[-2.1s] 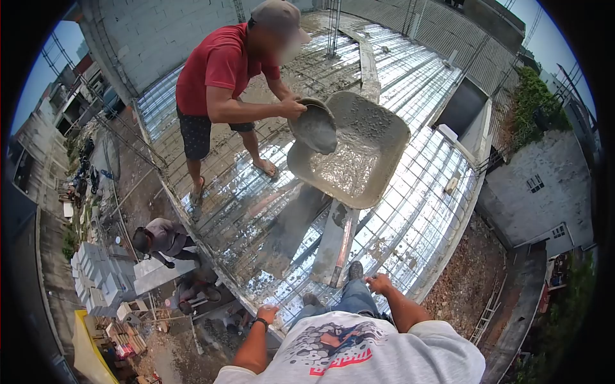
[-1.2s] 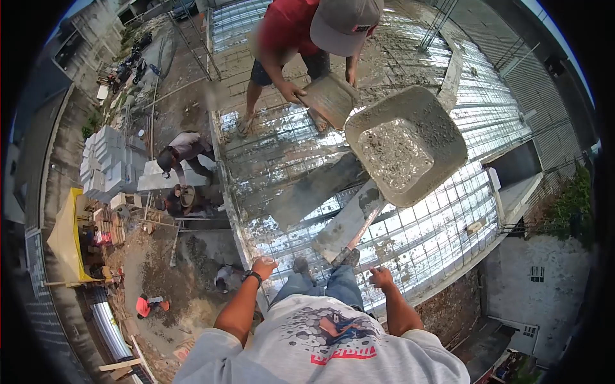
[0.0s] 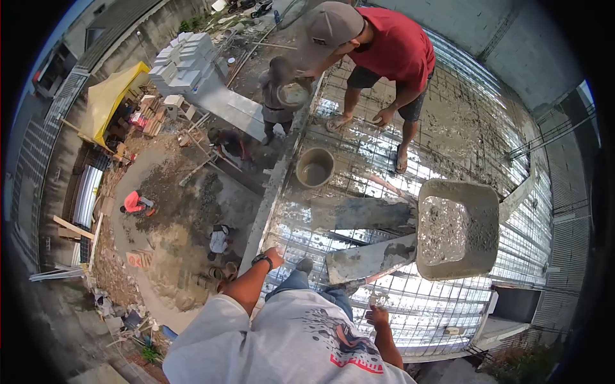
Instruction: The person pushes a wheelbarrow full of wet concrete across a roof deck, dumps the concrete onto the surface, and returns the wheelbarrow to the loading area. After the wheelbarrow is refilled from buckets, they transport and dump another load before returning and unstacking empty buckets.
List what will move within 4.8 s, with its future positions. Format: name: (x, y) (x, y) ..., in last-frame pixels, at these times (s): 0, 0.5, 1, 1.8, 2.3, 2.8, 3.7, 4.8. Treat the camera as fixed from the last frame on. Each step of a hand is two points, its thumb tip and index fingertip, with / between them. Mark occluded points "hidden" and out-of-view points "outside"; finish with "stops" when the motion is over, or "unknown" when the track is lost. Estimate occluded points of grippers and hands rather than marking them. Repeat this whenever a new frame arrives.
left hand: (286, 262)/(281, 254) (284, 265)/(278, 264) (290, 259)/(283, 255) (291, 259)/(285, 253) (290, 263)/(286, 257) (290, 258)/(285, 251) (260, 282)/(254, 281) (263, 352)/(255, 354)
right hand: (372, 304)/(370, 306) (371, 290)/(370, 293) (363, 306)/(363, 309) (366, 305)/(363, 310) (369, 298)/(367, 304) (368, 304)/(365, 310) (358, 262)/(361, 265) (365, 280)/(367, 283)

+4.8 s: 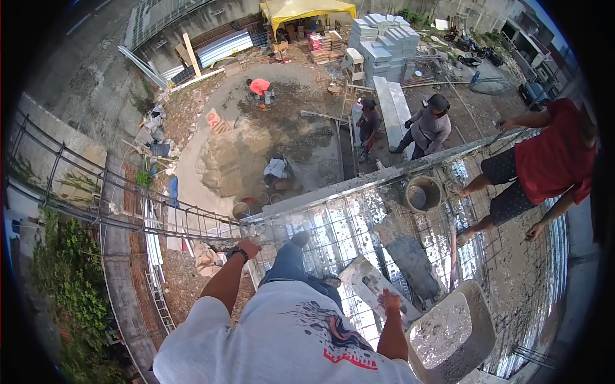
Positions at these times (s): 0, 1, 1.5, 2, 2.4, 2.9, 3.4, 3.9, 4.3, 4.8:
left hand: (262, 249)/(252, 244) (216, 210)/(200, 212) (213, 210)/(207, 208) (208, 214)/(194, 213) (212, 215)/(197, 214) (213, 214)/(204, 216) stops
right hand: (385, 288)/(382, 293) (328, 228)/(330, 234) (331, 241)/(333, 245) (325, 234)/(330, 238) (341, 252)/(343, 256) (327, 246)/(330, 250) (325, 242)/(329, 245) (328, 249)/(333, 253) stops

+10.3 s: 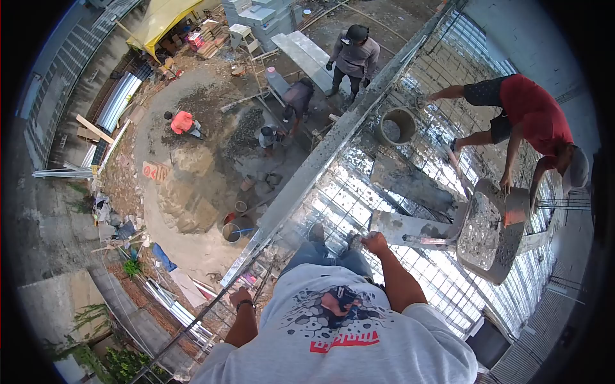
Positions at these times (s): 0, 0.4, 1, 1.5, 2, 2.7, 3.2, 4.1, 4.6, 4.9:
left hand: (242, 289)/(238, 294) (253, 285)/(238, 278) (268, 222)/(266, 221) (275, 234)/(273, 237) (278, 233)/(274, 235) (277, 241)/(273, 234) (289, 238)/(285, 231) (343, 226)/(339, 217) (364, 194)/(358, 187) (357, 179)/(352, 172)
right hand: (360, 239)/(366, 242) (360, 242)/(367, 243) (377, 249)/(384, 251) (381, 255)/(386, 259) (378, 249)/(383, 255) (372, 252)/(377, 253) (381, 258)/(386, 261) (403, 268)/(404, 273) (396, 283)/(390, 292) (402, 266)/(396, 275)

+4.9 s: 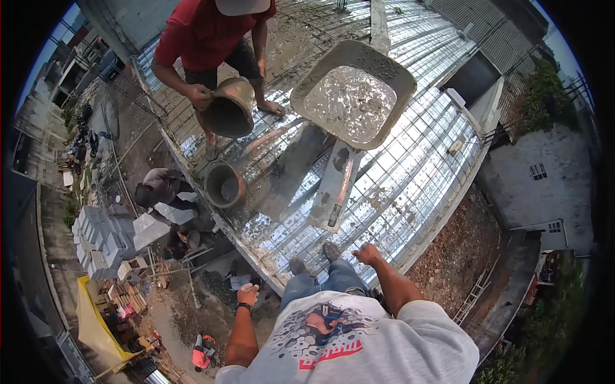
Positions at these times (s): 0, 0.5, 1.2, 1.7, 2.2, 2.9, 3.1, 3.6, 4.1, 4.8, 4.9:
left hand: (257, 286)/(253, 284) (260, 289)/(256, 286) (263, 279)/(257, 274) (272, 283)/(267, 280) (275, 280)/(272, 280) (277, 281)/(272, 280) (275, 280)/(270, 279) (270, 280)/(265, 278) stops
right hand: (352, 252)/(362, 254) (350, 257)/(360, 256) (353, 253)/(363, 254) (354, 242)/(365, 244) (357, 244)/(366, 241) (356, 242)/(367, 246) (356, 244)/(366, 248) (352, 249)/(363, 253) (349, 255)/(359, 257) stops

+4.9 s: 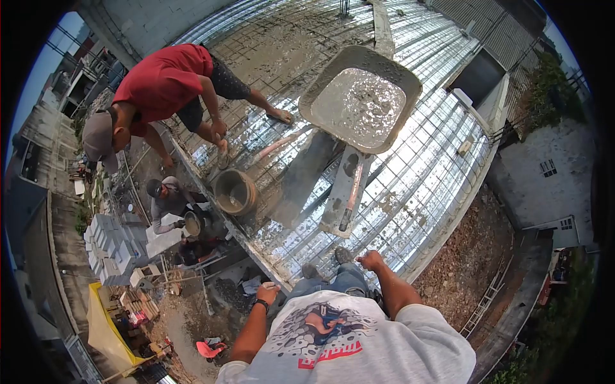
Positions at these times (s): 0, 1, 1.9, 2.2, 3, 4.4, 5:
left hand: (279, 286)/(274, 284) (282, 289)/(276, 286) (284, 289)/(278, 283) (284, 287)/(277, 282) (282, 288)/(276, 283) (287, 296)/(279, 293) (287, 300)/(281, 297)
right hand: (356, 258)/(366, 262) (355, 258)/(365, 257) (355, 259)/(365, 261) (355, 258)/(366, 260) (353, 259)/(364, 262) (351, 250)/(357, 252) (338, 246)/(343, 245)

